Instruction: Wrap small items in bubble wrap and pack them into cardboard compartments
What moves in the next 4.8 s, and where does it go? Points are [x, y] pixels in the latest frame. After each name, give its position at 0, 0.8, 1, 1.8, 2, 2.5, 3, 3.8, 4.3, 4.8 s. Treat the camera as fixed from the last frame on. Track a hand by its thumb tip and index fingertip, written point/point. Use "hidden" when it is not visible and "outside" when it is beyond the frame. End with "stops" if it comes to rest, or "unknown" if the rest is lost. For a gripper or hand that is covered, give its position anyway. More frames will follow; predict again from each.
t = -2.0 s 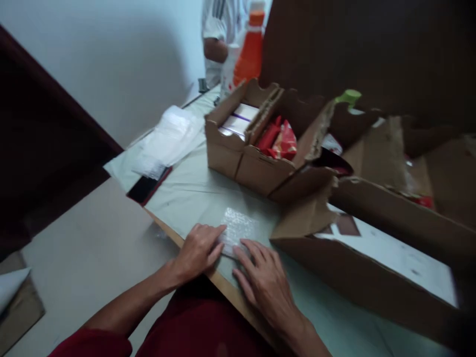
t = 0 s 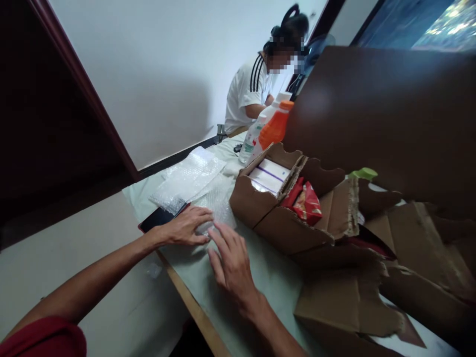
long bubble wrap strip: [186, 180] [186, 178] [178, 194] outside outside [244, 318] [245, 323] [249, 307] outside hidden
left hand: [204, 235]/[213, 223] [171, 177]/[164, 177] [180, 188]/[172, 190] outside outside outside [219, 345]/[226, 336] [220, 331]/[220, 309] outside outside
right hand: [215, 247]/[208, 232] [207, 225]/[207, 215] [212, 233]/[211, 226] outside/[285, 352] outside outside/[273, 324] outside/[258, 351] [254, 343]/[248, 322] outside unknown

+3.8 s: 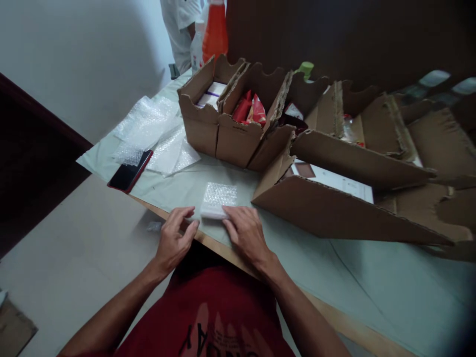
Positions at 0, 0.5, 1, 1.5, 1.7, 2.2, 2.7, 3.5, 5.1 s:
long bubble wrap strip: [219, 202] [229, 253] [470, 268] [456, 207] [413, 210] [428, 205] [416, 212] [406, 213] [293, 211]
cardboard bin holding a white carton: [342, 196] [342, 196] [342, 196] [342, 196] [342, 196] [342, 196] [342, 196] [342, 196] [221, 197]
cardboard bin holding a white carton: [431, 151] [431, 151] [431, 151] [431, 151] [431, 151] [431, 151] [431, 151] [431, 151] [392, 159]
left hand: [197, 218]/[196, 209] [227, 258]/[223, 241] [270, 279]/[268, 234] [256, 249]/[259, 236] [255, 249]/[258, 236] [252, 241]/[255, 230] [247, 238]/[248, 229] [255, 205]/[244, 188] [211, 209]/[206, 207]
right hand: [225, 220]/[220, 211] [248, 256]/[252, 222] [463, 272]/[470, 251] outside [431, 208]/[429, 207] [449, 196]/[419, 186] [427, 212]/[402, 207] outside [367, 203]/[371, 181]

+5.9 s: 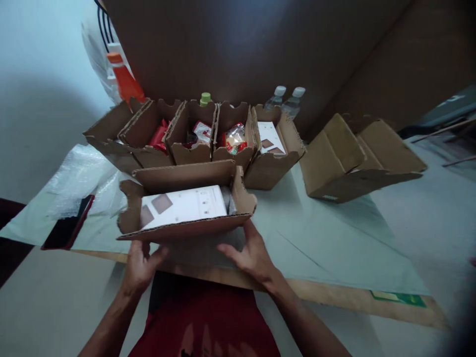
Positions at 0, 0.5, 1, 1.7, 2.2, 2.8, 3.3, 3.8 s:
cardboard bin holding a white carton: [186, 208] [307, 222] [329, 188] [323, 153] stops
cardboard bin holding a white carton: [271, 147] [271, 147] [271, 147] [271, 147] [279, 158] [302, 227] [251, 192] [247, 186]
left hand: [167, 243]/[159, 224] [285, 320]/[274, 259] [323, 294]/[325, 238] [344, 227]/[326, 191] [244, 236]/[248, 223] [249, 239]/[241, 211] [216, 215]/[206, 196] [215, 212]/[207, 191]

